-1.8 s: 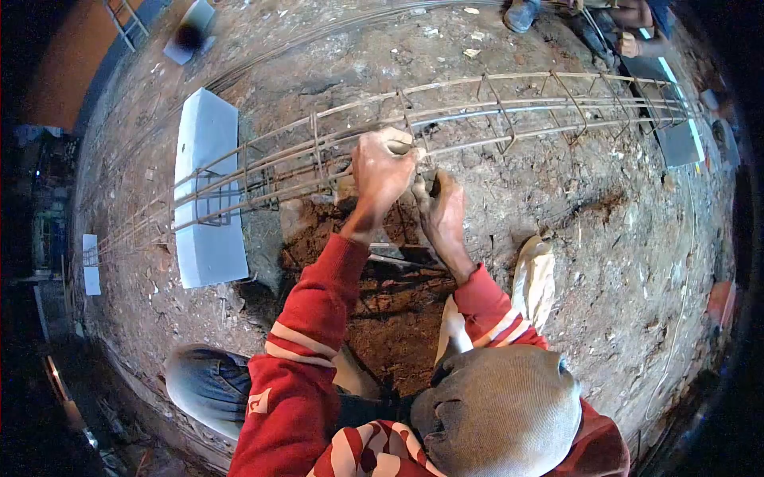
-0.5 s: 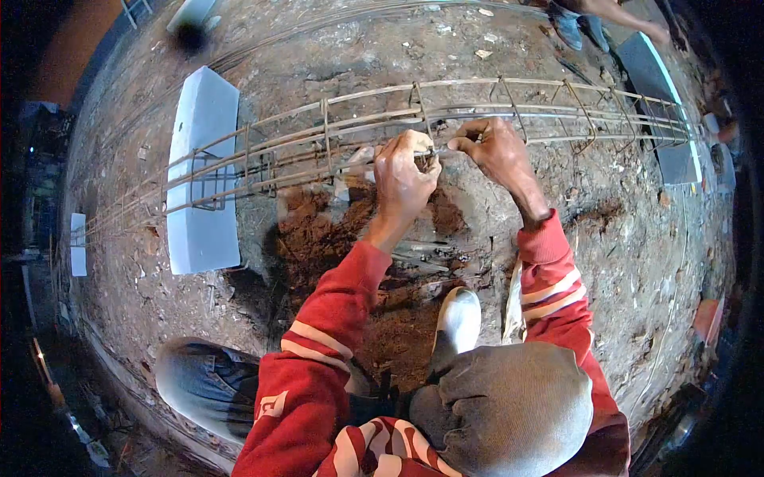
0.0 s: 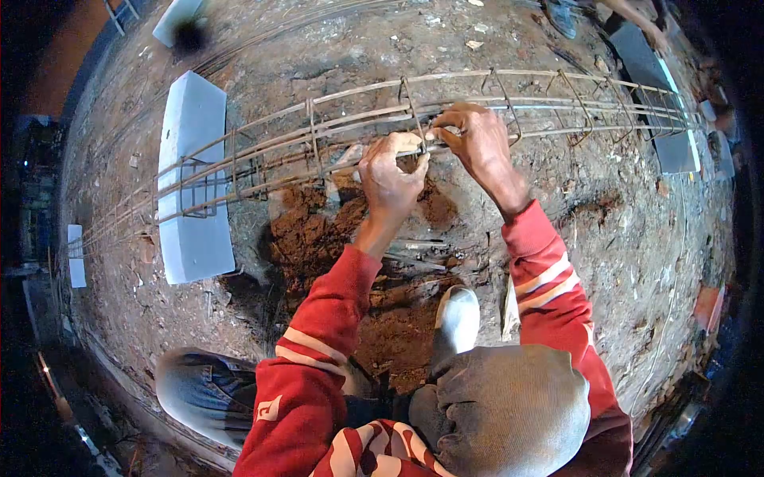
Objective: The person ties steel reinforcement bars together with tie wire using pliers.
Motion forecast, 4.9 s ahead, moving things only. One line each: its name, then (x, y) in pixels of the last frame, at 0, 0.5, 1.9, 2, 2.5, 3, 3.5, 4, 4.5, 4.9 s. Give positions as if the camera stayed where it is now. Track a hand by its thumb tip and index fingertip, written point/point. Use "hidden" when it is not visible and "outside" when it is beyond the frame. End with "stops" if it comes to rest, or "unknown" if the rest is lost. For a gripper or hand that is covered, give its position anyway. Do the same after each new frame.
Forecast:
thin tie wire: (426, 143) (434, 151) (425, 174) (424, 173) (437, 153) (417, 158) (419, 156) (426, 158) (429, 148) (419, 159)
left hand: (427, 156)/(415, 143) (423, 155)/(416, 147) (416, 169)/(422, 158) (416, 172)/(423, 159) (431, 168)/(417, 145) (392, 148)/(395, 148) (403, 153)/(411, 149) (395, 131)/(407, 128) (413, 130)/(405, 120) (381, 174)/(391, 150)
right hand: (438, 132)/(442, 122) (456, 166)/(458, 149) (434, 203)/(432, 187) (428, 196)/(428, 183) (455, 163)/(451, 163) (422, 167)/(437, 155) (425, 163)/(430, 163) (437, 191)/(438, 189) (420, 267)/(420, 243) (412, 259)/(407, 230)

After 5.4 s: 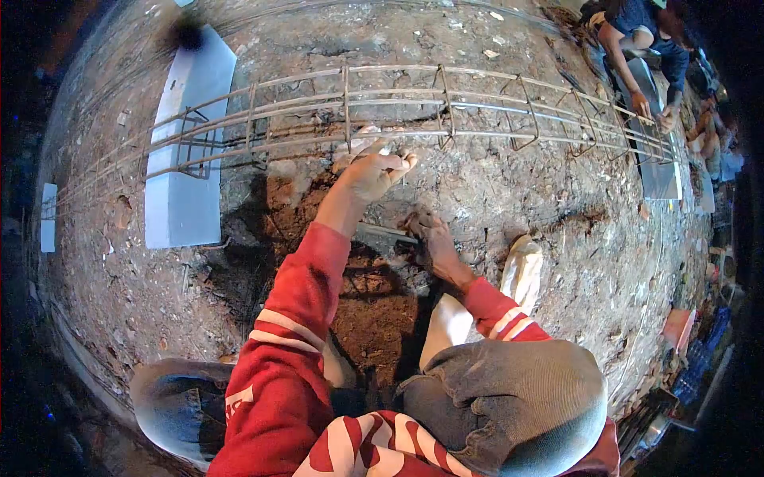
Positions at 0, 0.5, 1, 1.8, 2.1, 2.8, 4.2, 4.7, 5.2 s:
long steel tying pliers: (390, 233) (455, 241) (494, 177) (471, 190) (459, 191) (475, 190) (460, 190) (465, 198) (463, 195)
thin tie wire: (427, 151) (440, 142) (462, 138) (453, 145) (443, 150) (450, 150) (447, 149) (456, 143) (452, 141)
left hand: (401, 164)/(401, 137) (412, 142)/(421, 141) (445, 112)/(449, 117) (447, 121)/(450, 125) (444, 127)/(445, 130) (429, 178)/(423, 176) (444, 117)/(449, 122) (441, 113)/(447, 118) (441, 107)/(447, 112)
right hand: (414, 249)/(415, 225) (487, 257)/(483, 246) (521, 227)/(511, 202) (480, 222)/(482, 204) (451, 221)/(465, 212) (481, 231)/(493, 205) (463, 220)/(469, 215) (468, 241)/(448, 227) (475, 249)/(463, 257)

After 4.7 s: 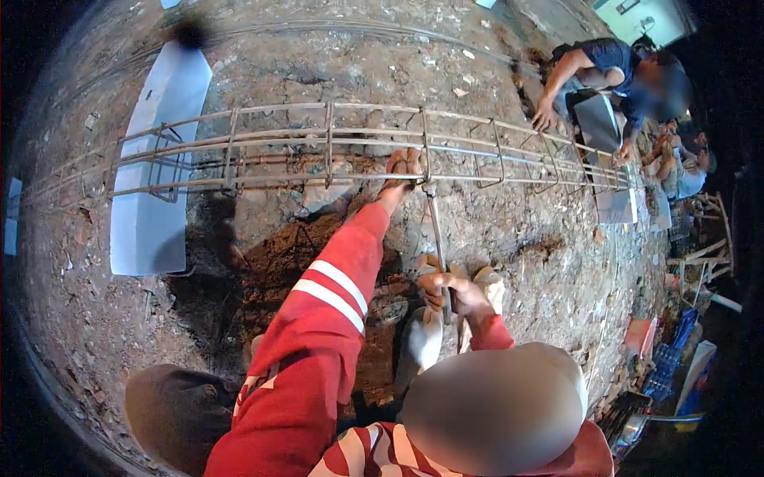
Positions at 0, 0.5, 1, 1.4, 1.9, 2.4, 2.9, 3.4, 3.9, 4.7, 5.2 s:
long steel tying pliers: (437, 236) (436, 234) (447, 232) (463, 223) (438, 237) (441, 243) (493, 242) (484, 247) (495, 252) stops
thin tie wire: (425, 181) (422, 179) (421, 177) (421, 178) (420, 177) (427, 190) (471, 205) (497, 203) (553, 207) (522, 179) (491, 193)
left hand: (414, 152)/(417, 156) (414, 146)/(418, 150) (416, 148)/(421, 152) (416, 146)/(420, 150) (399, 153)/(405, 156) (424, 193)/(450, 200) (470, 202)/(452, 205) (501, 194)/(507, 207) (550, 211)/(543, 216) (524, 178)/(515, 168) (494, 179)/(481, 174)
right hand: (440, 277)/(419, 263) (447, 284)/(435, 291) (465, 273)/(457, 278) (461, 267)/(480, 256) (430, 290)/(431, 271) (464, 264)/(422, 264) (500, 277)/(490, 263) (496, 254)/(496, 243) (558, 209)/(553, 206) (529, 224)/(525, 226) (495, 238)/(487, 235)

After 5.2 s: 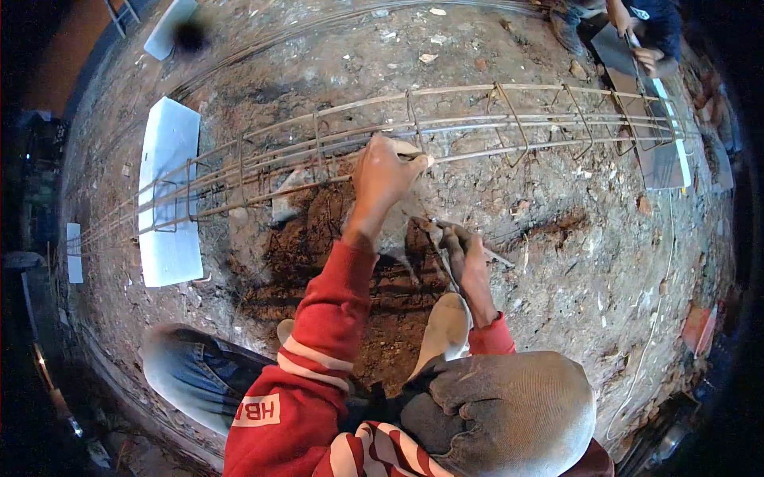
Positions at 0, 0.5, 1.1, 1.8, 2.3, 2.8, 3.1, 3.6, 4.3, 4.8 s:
thin tie wire: (425, 179) (422, 169) (427, 167) (427, 157) (436, 164) (437, 172) (428, 188) (439, 167) (432, 171) (448, 172)
left hand: (424, 162)/(410, 157) (415, 154)/(399, 151) (420, 157)/(404, 150) (429, 168)/(418, 160) (427, 168)/(417, 162) (427, 172)/(418, 166) (421, 180)/(419, 171) (436, 181)/(423, 169) (405, 151)/(409, 153) (421, 135)/(432, 142)
right hand: (451, 230)/(444, 227) (428, 186)/(419, 189) (423, 182)/(414, 184) (437, 146)/(438, 139) (452, 164)/(459, 159) (447, 189)/(444, 172) (441, 204)/(444, 198) (449, 174)/(457, 177) (436, 180)/(441, 178) (465, 263)/(469, 230)

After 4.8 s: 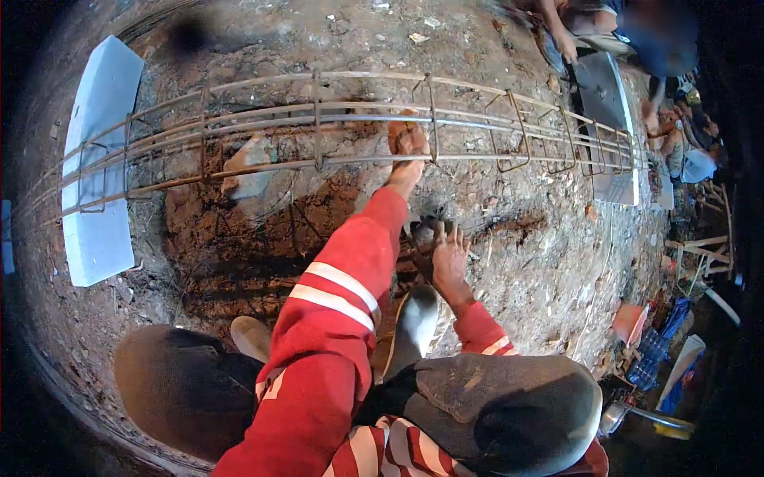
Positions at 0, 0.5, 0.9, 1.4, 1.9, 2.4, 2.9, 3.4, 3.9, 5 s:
long steel tying pliers: (421, 238) (425, 236) (489, 231) (473, 183) (467, 222) (444, 232) (454, 205) (444, 201) (460, 207) (453, 229)
thin tie wire: (431, 161) (434, 155) (438, 155) (450, 156) (453, 161) (452, 166) (452, 162) (442, 165) (452, 162) (445, 159)
left hand: (410, 118)/(418, 127) (415, 108)/(422, 118) (414, 113)/(422, 122) (418, 113)/(427, 122) (419, 118)/(427, 126) (423, 120)/(432, 128) (424, 110)/(434, 117) (411, 121)/(422, 126) (417, 106)/(428, 112) (413, 111)/(424, 115)
right hand: (433, 253)/(440, 221) (415, 251)/(436, 222) (506, 263)/(496, 238) (512, 207)/(482, 180) (470, 238)/(459, 229) (472, 254)/(473, 231) (486, 244)/(481, 218) (439, 224)/(451, 214) (473, 255)/(478, 243) (456, 280)/(450, 268)

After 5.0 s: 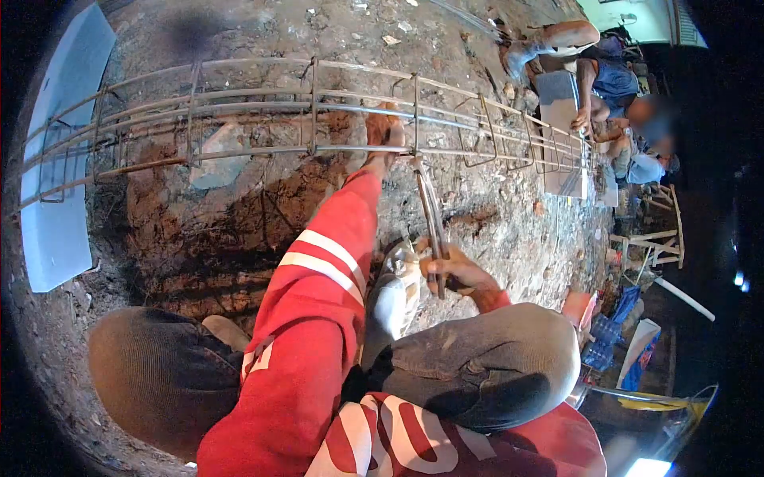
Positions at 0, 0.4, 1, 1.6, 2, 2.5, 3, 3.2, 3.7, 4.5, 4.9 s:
long steel tying pliers: (431, 217) (439, 206) (432, 237) (465, 247) (457, 219) (484, 231) stops
thin tie wire: (413, 155) (411, 154) (425, 179) (443, 206) (448, 193) (483, 190) (476, 193) (491, 196) stops
left hand: (387, 109)/(395, 113) (388, 109)/(397, 113) (391, 154)/(418, 161) (435, 195)/(438, 197) (443, 189)/(441, 194) (486, 193)/(477, 189) (481, 192)/(475, 190) (494, 193)/(486, 190) (491, 192)/(487, 188) (486, 186)/(481, 178) (487, 185)/(480, 179)
right hand: (432, 265)/(422, 255) (454, 254)/(431, 258) (452, 267)/(433, 247) (478, 277)/(453, 256) (454, 255)/(463, 224) (487, 188)/(483, 188) (478, 197)/(470, 197) (493, 201)/(492, 197) (489, 205)/(487, 206) (486, 202)/(485, 199) (493, 204)/(496, 200)

